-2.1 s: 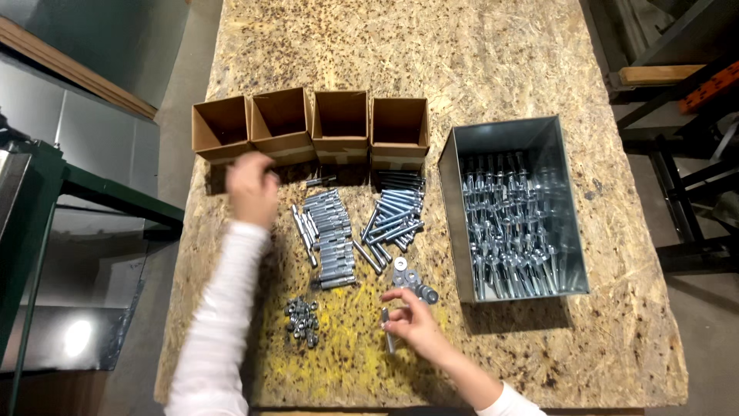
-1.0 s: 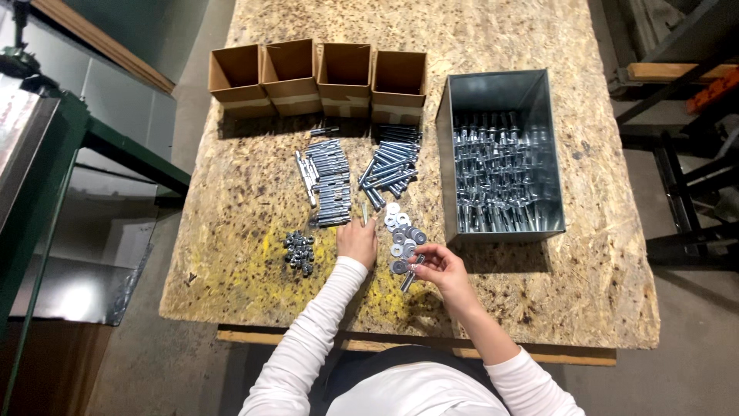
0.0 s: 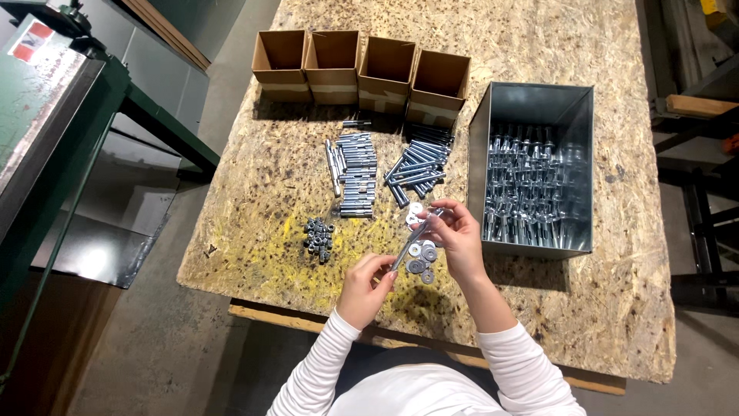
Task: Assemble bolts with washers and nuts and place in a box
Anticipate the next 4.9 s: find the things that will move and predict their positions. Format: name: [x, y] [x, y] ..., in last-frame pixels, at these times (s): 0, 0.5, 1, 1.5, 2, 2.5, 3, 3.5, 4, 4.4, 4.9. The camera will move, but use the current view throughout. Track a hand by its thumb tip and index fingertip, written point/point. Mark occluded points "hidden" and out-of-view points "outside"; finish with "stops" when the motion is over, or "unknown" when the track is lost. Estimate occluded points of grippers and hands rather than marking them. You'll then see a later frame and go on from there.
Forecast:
steel bolt: [425, 226] [401, 244] [381, 244] [376, 246] [376, 249] [357, 248] [313, 248] [319, 247] [387, 240] [419, 250] [423, 260]
steel sleeve: [403, 254] [399, 248] [381, 247] [375, 249] [374, 253] [356, 252] [313, 251] [320, 250] [383, 244] [415, 253] [418, 267]
flat steel washer: hidden hidden hidden [416, 240] [384, 236] [360, 237] [312, 239] [320, 238] [390, 232] [424, 241] [431, 243]
steel hex nut: hidden hidden hidden hidden hidden hidden [324, 223] [338, 213] [396, 228] [430, 237] [437, 237]
left hand: [393, 272]/[395, 259] [398, 261]/[395, 247] [386, 256]/[388, 248] [375, 260]/[373, 244] [372, 264]/[371, 250] [356, 262]/[353, 248] [318, 262]/[313, 248] [321, 263]/[317, 250] [378, 256]/[380, 242] [411, 263]/[418, 252] [415, 266]/[432, 262]
right hand: [430, 215]/[435, 202] [402, 259]/[398, 226] [391, 278]/[395, 250] [408, 253]/[415, 247] [386, 235]/[385, 228] [364, 238]/[357, 231] [332, 237]/[323, 224] [339, 220]/[339, 213] [394, 229]/[388, 215] [432, 239]/[425, 227] [438, 241]/[434, 233]

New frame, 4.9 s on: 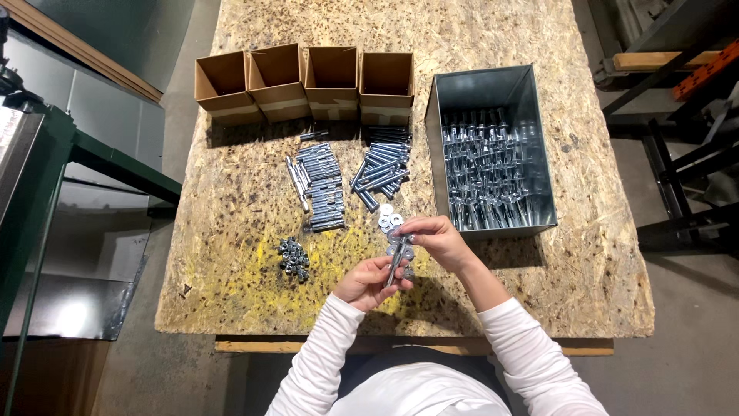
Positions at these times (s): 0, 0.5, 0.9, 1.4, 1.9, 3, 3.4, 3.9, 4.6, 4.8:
steel bolt: [396, 261] [399, 250] [400, 228] [399, 225] [407, 226] [406, 239] [418, 248] [461, 224] [478, 202] [494, 188]
steel sleeve: [394, 268] [397, 256] [397, 231] [396, 228] [404, 231] [403, 244] [416, 252] [456, 227] [474, 207] [491, 194]
flat steel washer: [402, 242] [405, 234] [407, 220] [405, 216] [415, 217] [412, 231] [424, 240] [471, 216] [489, 192] [499, 179]
steel hex nut: [404, 237] [407, 229] [411, 217] [409, 212] [418, 214] [415, 227] [426, 236] [475, 213] [494, 186] [502, 176]
left hand: [390, 267]/[406, 261] [398, 259]/[406, 247] [390, 245]/[391, 227] [391, 240]/[392, 222] [403, 240]/[403, 223] [404, 256]/[406, 240] [419, 262]/[423, 248] [444, 237]/[448, 235] [461, 223]/[467, 216] [430, 208]/[443, 209]
right hand: [405, 240]/[400, 233] [405, 234]/[405, 225] [407, 217]/[397, 204] [409, 211]/[398, 201] [416, 214]/[414, 206] [412, 228]/[401, 223] [423, 236]/[414, 233] [477, 210]/[472, 205] [484, 199]/[477, 181] [493, 191]/[491, 174]

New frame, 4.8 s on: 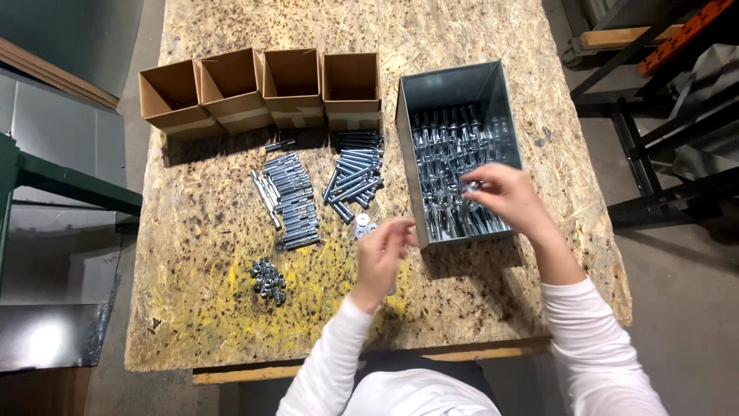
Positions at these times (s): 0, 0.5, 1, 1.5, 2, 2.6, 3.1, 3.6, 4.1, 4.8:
steel bolt: [468, 196] [451, 215] [445, 213] [447, 217] hidden hidden hidden hidden hidden hidden
steel bolt: hidden hidden hidden hidden hidden hidden [329, 156] [352, 180] [355, 185] [388, 270]
steel sleeve: hidden hidden hidden hidden hidden hidden hidden hidden [273, 138] [329, 292]
left hand: [402, 227]/[416, 225] [346, 282]/[360, 281] [327, 278]/[345, 279] [327, 278]/[344, 281] [312, 250]/[317, 247] [262, 226]/[260, 225] [264, 167]/[259, 162] [282, 153]/[278, 145] [269, 145]/[268, 141] [339, 294]/[340, 293]
right hand: [467, 199]/[464, 183] [449, 223]/[442, 206] [460, 215]/[439, 204] [451, 223]/[438, 196] [366, 202]/[364, 192] [324, 178]/[321, 182] [328, 168]/[324, 160] [353, 188]/[349, 180] [358, 192]/[352, 191] [392, 277]/[380, 270]

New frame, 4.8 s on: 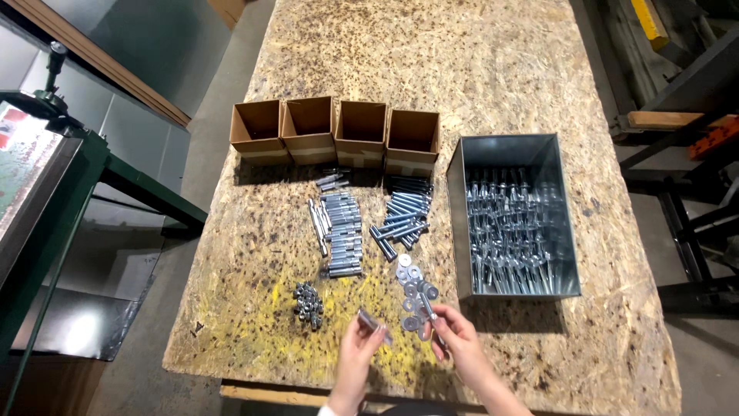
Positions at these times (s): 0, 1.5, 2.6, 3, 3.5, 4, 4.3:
steel bolt: [431, 314] [434, 308] [371, 297] [377, 304] [378, 312] [386, 314] [389, 311]
steel sleeve: [374, 326] [433, 307] [369, 295] [376, 302] [377, 312] [381, 316] [386, 309]
flat steel washer: hidden [406, 321] [363, 288] [370, 296] [366, 306] [373, 307] [378, 308]
steel hex nut: hidden hidden [312, 315] [318, 315] [361, 304] [369, 306] [375, 308]
left hand: [383, 329]/[384, 329] [412, 331]/[405, 320] [317, 324]/[316, 312] [322, 323]/[319, 314] [363, 308]/[364, 297] [370, 304]/[369, 317] [376, 305]/[377, 306]
right hand: [434, 322]/[423, 313] [443, 316]/[436, 304] [376, 305]/[369, 281] [386, 311]/[375, 287] [386, 317]/[369, 297] [391, 319]/[384, 309] [394, 313]/[393, 308]

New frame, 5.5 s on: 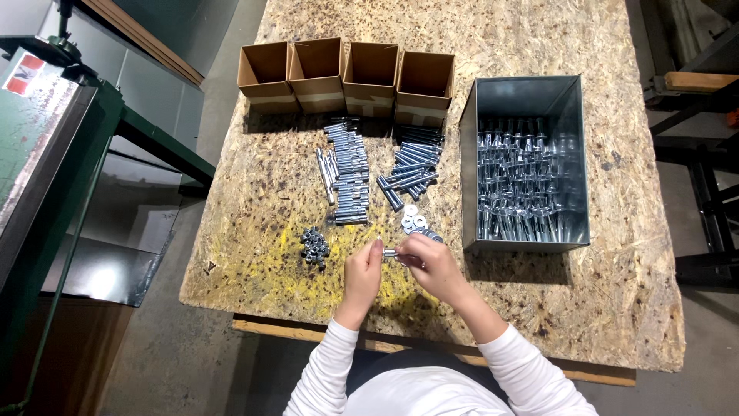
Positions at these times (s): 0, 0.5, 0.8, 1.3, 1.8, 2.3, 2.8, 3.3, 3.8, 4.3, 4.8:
steel bolt: [394, 253] [401, 250] [406, 252] [411, 255] [416, 253] [421, 249] [434, 251] [437, 251] [447, 247] [521, 210] [496, 218]
steel sleeve: [390, 253] [400, 250] [406, 252] [410, 255] [416, 253] [421, 249] [434, 251] [437, 251] [449, 256] [517, 213] hidden
flat steel washer: hidden [393, 247] [399, 251] hidden hidden hidden hidden hidden [445, 230] [531, 208] hidden
steel hex nut: hidden [390, 247] [396, 249] [400, 250] hidden hidden hidden [427, 246] [446, 225] [533, 207] hidden
left hand: [380, 239]/[379, 271] [391, 247]/[398, 238] [394, 251]/[400, 243] [399, 245]/[401, 244] [407, 248]/[402, 262] [410, 245]/[407, 254] [423, 245]/[419, 256] [427, 246]/[424, 254] [403, 231]/[409, 239] [383, 223]/[386, 238] [359, 226]/[363, 241]
right hand: [401, 257]/[399, 258] [407, 255]/[405, 249] [413, 256]/[411, 248] [415, 257]/[415, 249] [418, 259]/[418, 252] [426, 255]/[423, 248] [439, 254]/[437, 249] [442, 253]/[434, 246] [446, 251]/[441, 218] [504, 214]/[507, 195] [495, 223]/[493, 207]

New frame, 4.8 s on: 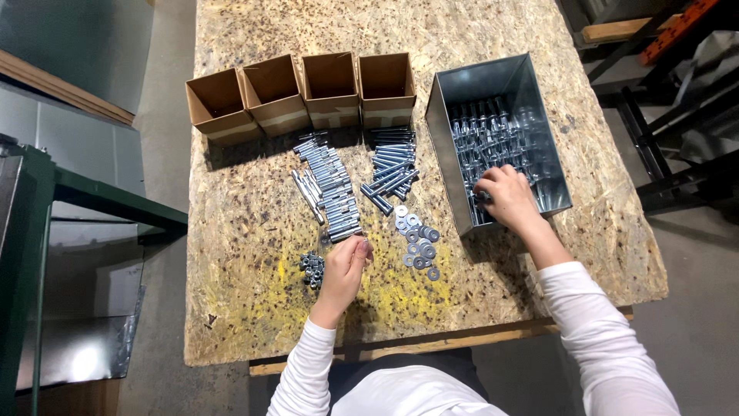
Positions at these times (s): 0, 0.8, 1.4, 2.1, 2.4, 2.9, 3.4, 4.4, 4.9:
steel bolt: hidden hidden hidden [393, 211] [375, 224] [393, 254] [403, 245] [376, 241] [379, 245]
steel sleeve: hidden hidden [310, 210] [311, 214] [335, 231] [371, 259] [400, 242] [371, 238] [374, 240]
left hand: [365, 242]/[372, 256] [350, 232]/[352, 235] [315, 228]/[311, 231] [317, 231]/[312, 240] [329, 255]/[326, 246] [361, 272]/[361, 260] [402, 243]/[402, 237] [376, 242]/[372, 230] [379, 244]/[376, 228]
right hand: [483, 205]/[477, 190] [390, 198]/[388, 195] [406, 181]/[400, 174] [397, 214]/[394, 207] [383, 231]/[380, 222] [399, 255]/[393, 249] [402, 268]/[404, 231] [400, 258]/[395, 222] [416, 265]/[417, 254]

